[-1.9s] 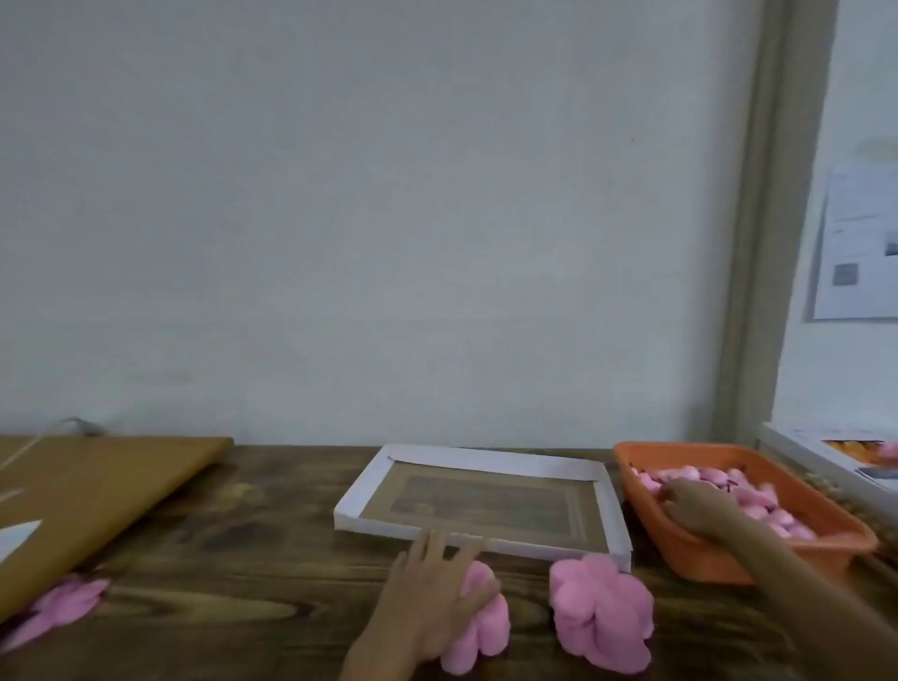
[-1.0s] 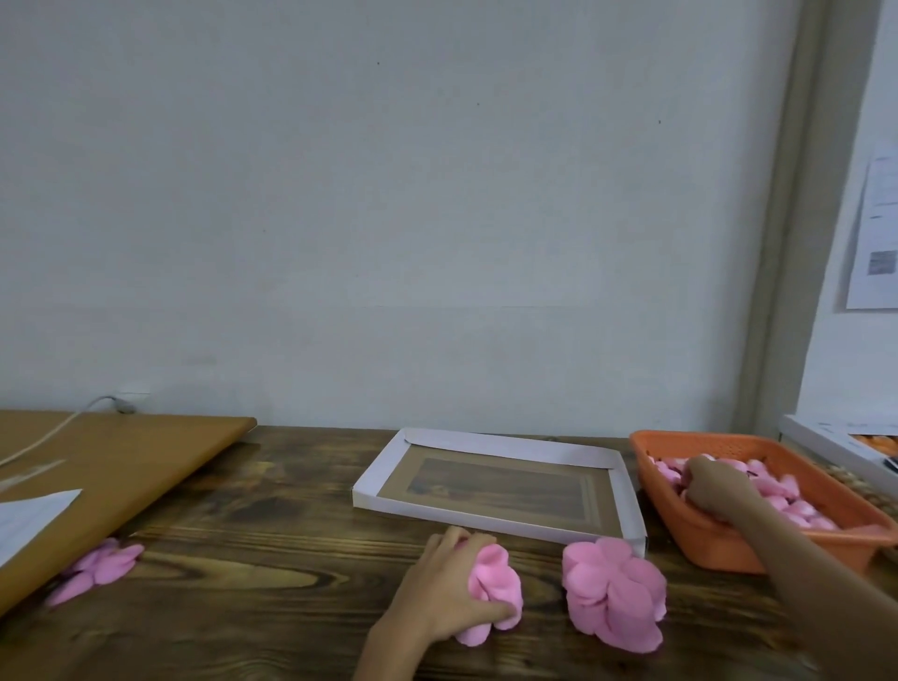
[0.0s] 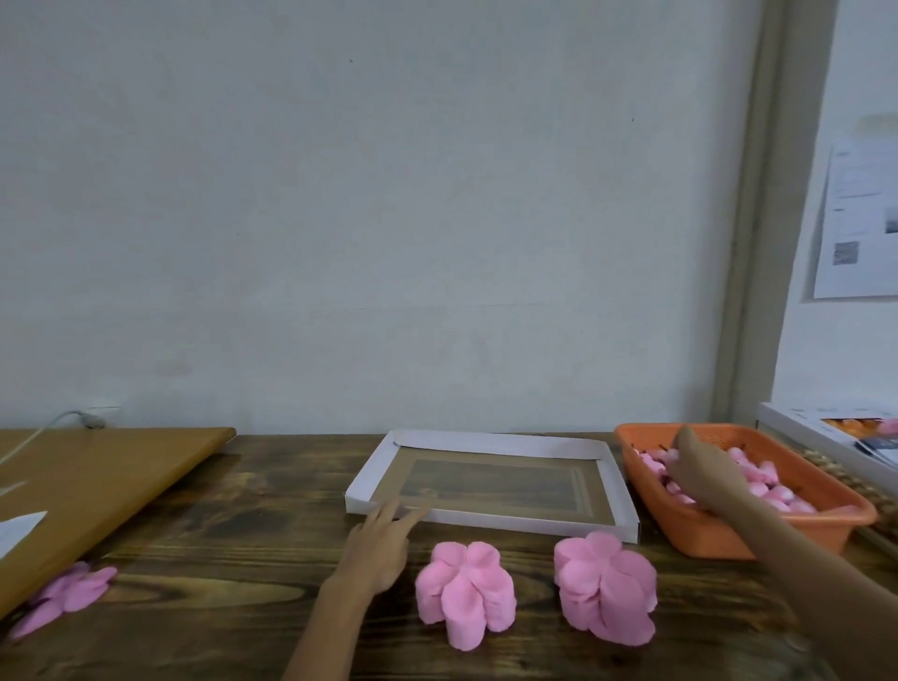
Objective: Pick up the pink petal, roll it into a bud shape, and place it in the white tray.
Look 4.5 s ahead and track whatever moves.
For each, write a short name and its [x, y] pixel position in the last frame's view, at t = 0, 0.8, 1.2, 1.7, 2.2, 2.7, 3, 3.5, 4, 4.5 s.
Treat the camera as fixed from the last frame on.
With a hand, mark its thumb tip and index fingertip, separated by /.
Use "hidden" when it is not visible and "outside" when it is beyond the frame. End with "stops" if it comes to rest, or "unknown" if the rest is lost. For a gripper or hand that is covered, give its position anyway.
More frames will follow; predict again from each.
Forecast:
pink foam bud on stem: hidden [522, 439] [500, 447] [490, 449] [497, 449] [494, 452] [487, 462] [483, 463] stops
pink five-lobed petal piece: [464, 570] [468, 567] [466, 532] [481, 481] [474, 477] [466, 477] stops
left hand: [400, 536]/[428, 499] [459, 551]/[450, 528] [468, 519]/[461, 517] [466, 470]/[462, 474] [475, 479]/[457, 471] [466, 484]/[458, 483] [463, 479]/[459, 488] [475, 467]/[467, 473] [480, 472]/[480, 458] [481, 473]/[477, 460]
right hand: [673, 453]/[679, 454] [507, 442]/[507, 450] [489, 451]/[490, 455] [482, 446]/[484, 464] [488, 454]/[487, 457] [487, 457]/[484, 462] [478, 470]/[474, 465] [474, 471]/[472, 468] [470, 475]/[490, 463] [472, 473]/[469, 463]

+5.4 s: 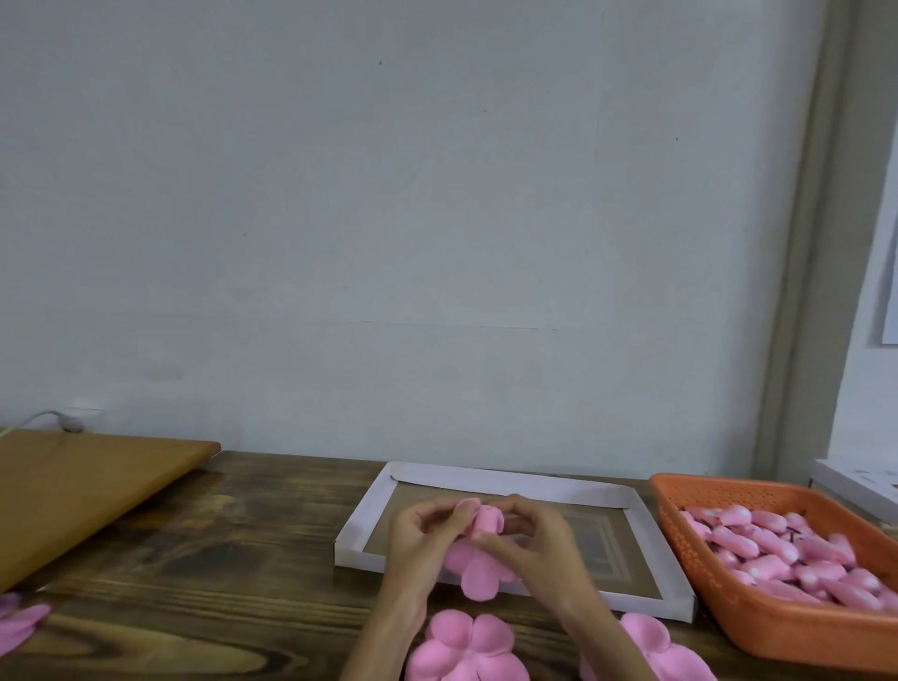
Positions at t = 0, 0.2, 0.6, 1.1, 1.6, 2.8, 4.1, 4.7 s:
pink foam bud on stem: [487, 522] [491, 518] [506, 507] [491, 523] [501, 507] [432, 540] hidden hidden
pink five-lobed petal piece: [478, 556] [483, 557] [496, 538] [479, 549] [496, 539] [442, 561] [456, 533] [461, 528]
left hand: [472, 504]/[477, 504] [480, 501]/[485, 502] [484, 519]/[481, 501] [477, 514]/[476, 516] [462, 497]/[485, 504] [427, 514]/[454, 525] [408, 475]/[475, 505] [443, 472]/[477, 517]
right hand: [472, 536]/[477, 519] [473, 532]/[488, 508] [491, 521]/[498, 504] [473, 538]/[479, 521] [487, 523]/[492, 508] [450, 544]/[445, 530] [453, 538]/[458, 536] [460, 524]/[469, 526]

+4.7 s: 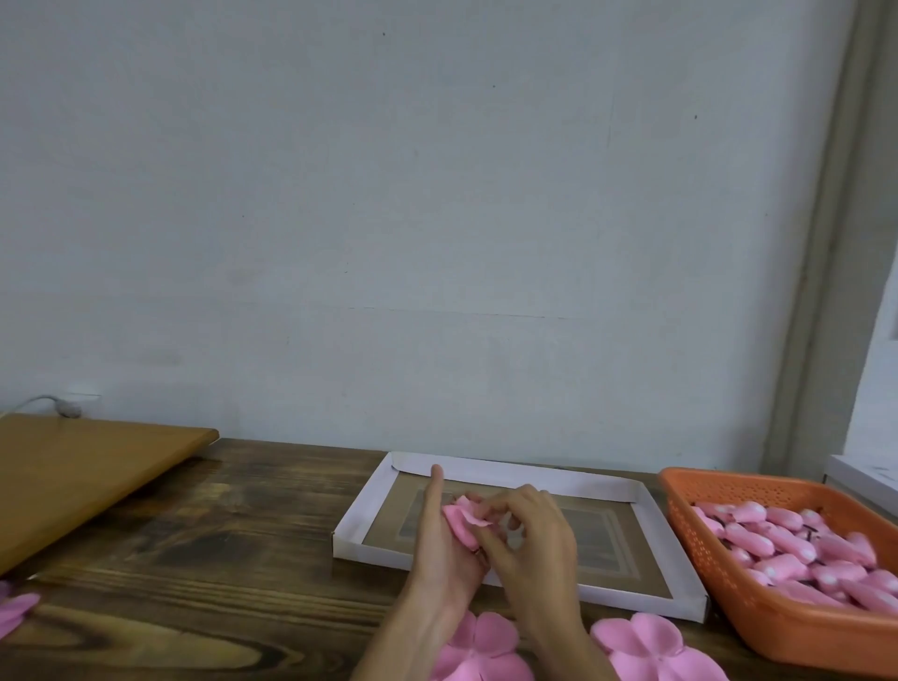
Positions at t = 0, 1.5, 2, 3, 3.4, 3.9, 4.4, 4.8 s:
left hand: [446, 464]/[482, 511] [416, 469]/[486, 498] [514, 486]/[508, 517] [456, 470]/[466, 490] [477, 485]/[469, 478] [499, 497]/[498, 487] [532, 533]/[515, 484] [527, 530]/[515, 479]
right hand: [464, 518]/[473, 521] [455, 560]/[456, 552] [484, 526]/[513, 526] [489, 533]/[506, 515] [495, 527]/[506, 496] [502, 531]/[489, 524] [504, 528]/[514, 519] [519, 502]/[524, 496]

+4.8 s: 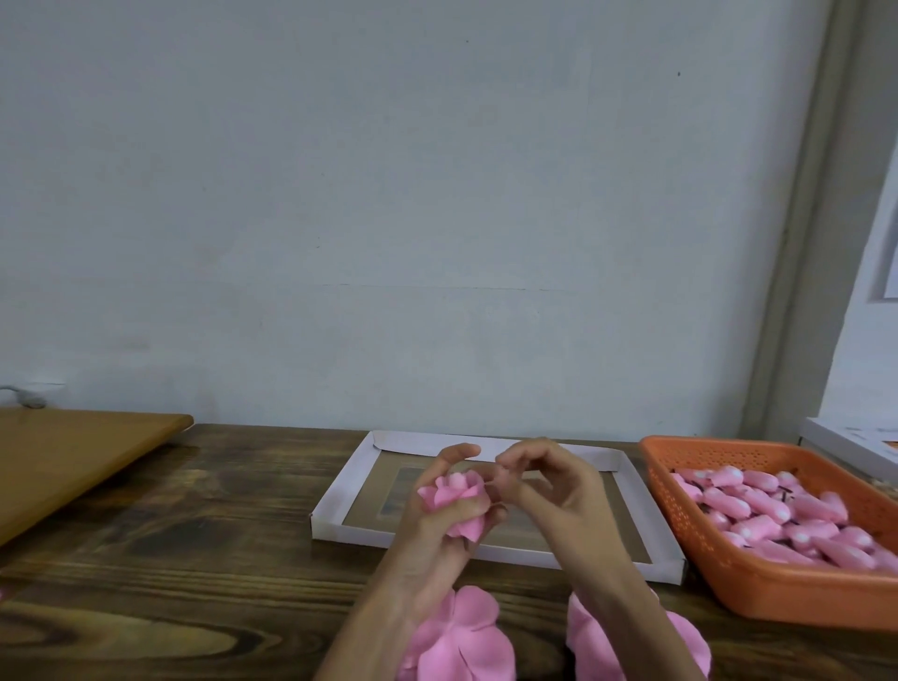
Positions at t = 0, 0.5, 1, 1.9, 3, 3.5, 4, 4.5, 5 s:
pink five-lobed petal piece: [455, 503] [459, 516] [462, 527] [463, 526] [422, 489] [436, 484] [438, 489] [428, 486] [434, 496]
left hand: [504, 505]/[491, 454] [479, 507]/[502, 459] [487, 517]/[520, 469] [486, 503]/[512, 472] [470, 479]/[441, 434] [486, 495]/[486, 464] [494, 484]/[483, 484] [482, 472]/[472, 497] [483, 487]/[473, 491]
right hand: [496, 477]/[500, 471] [506, 511]/[468, 488] [494, 531]/[483, 517] [488, 550]/[487, 541] [426, 524]/[448, 485] [445, 509]/[445, 496] [463, 494]/[438, 505] [440, 500]/[423, 500] [479, 523]/[428, 496]

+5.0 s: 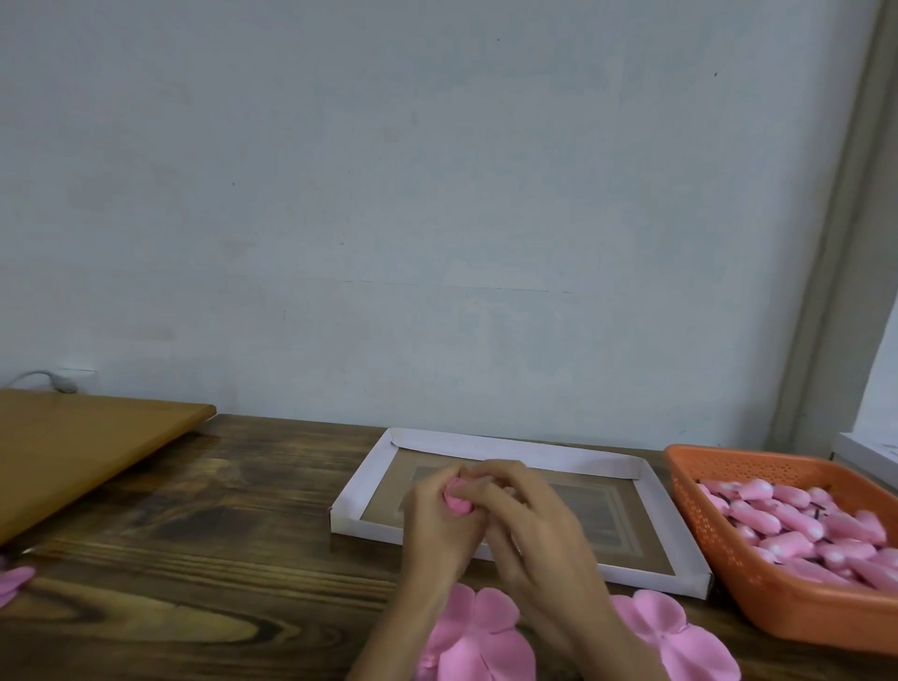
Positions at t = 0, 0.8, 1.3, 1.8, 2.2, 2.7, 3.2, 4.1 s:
left hand: [505, 489]/[495, 492] [503, 492]/[471, 512] [501, 463]/[476, 483] [517, 481]/[497, 507] [482, 444]/[501, 462] [498, 462]/[513, 482] [493, 462]/[503, 489] [486, 456]/[495, 495]
right hand: [502, 525]/[452, 496] [500, 506]/[483, 483] [455, 530]/[453, 493] [474, 502]/[468, 526] [454, 526]/[455, 485] [461, 512]/[453, 488] [461, 509]/[452, 503] [459, 517]/[442, 487]

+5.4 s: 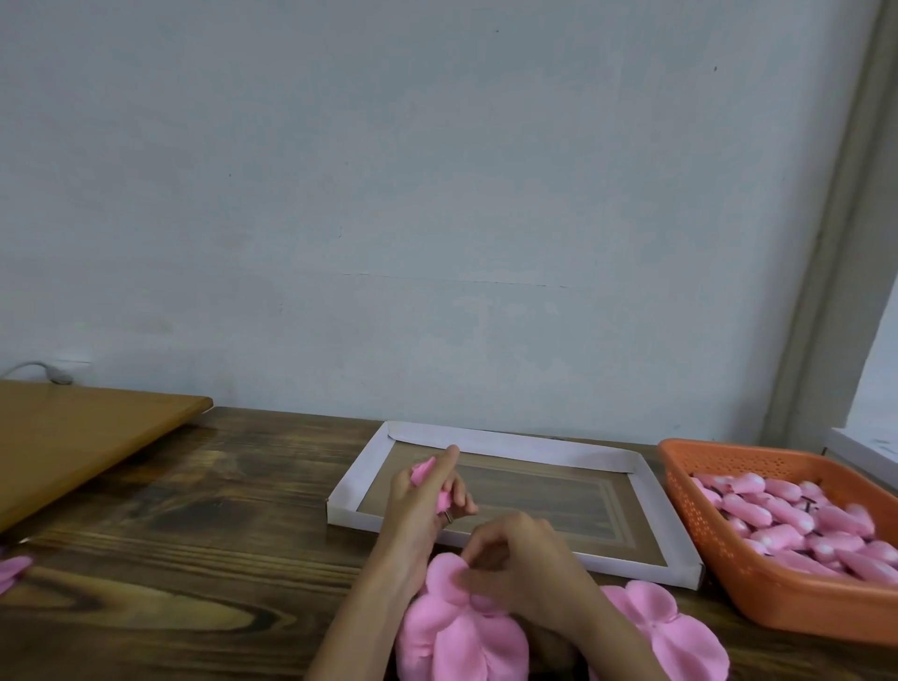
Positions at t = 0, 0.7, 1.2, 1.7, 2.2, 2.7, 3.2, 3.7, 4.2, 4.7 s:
pink five-lobed petal piece: [431, 483] [439, 477] [462, 486] [456, 484] [457, 483] [455, 475] [445, 471] [447, 473] [452, 474] [459, 475]
pink five-lobed petal piece: [460, 602] [495, 533] [490, 535] [481, 538] [482, 534] [480, 531] [485, 525] [488, 519] [492, 523] [481, 538]
left hand: [463, 452]/[447, 495] [463, 436]/[474, 478] [498, 452]/[499, 481] [486, 446]/[499, 459] [495, 455]/[498, 474] [503, 455]/[480, 436] [488, 446]/[487, 455] [490, 446]/[478, 470] [491, 456]/[484, 474] [499, 456]/[481, 467]
right hand: [460, 582]/[463, 580] [500, 492]/[501, 512] [483, 492]/[488, 511] [478, 489]/[486, 512] [481, 481]/[481, 504] [475, 474]/[464, 468] [476, 486]/[492, 475] [499, 480]/[515, 485] [505, 480]/[515, 478] [466, 494]/[459, 467]

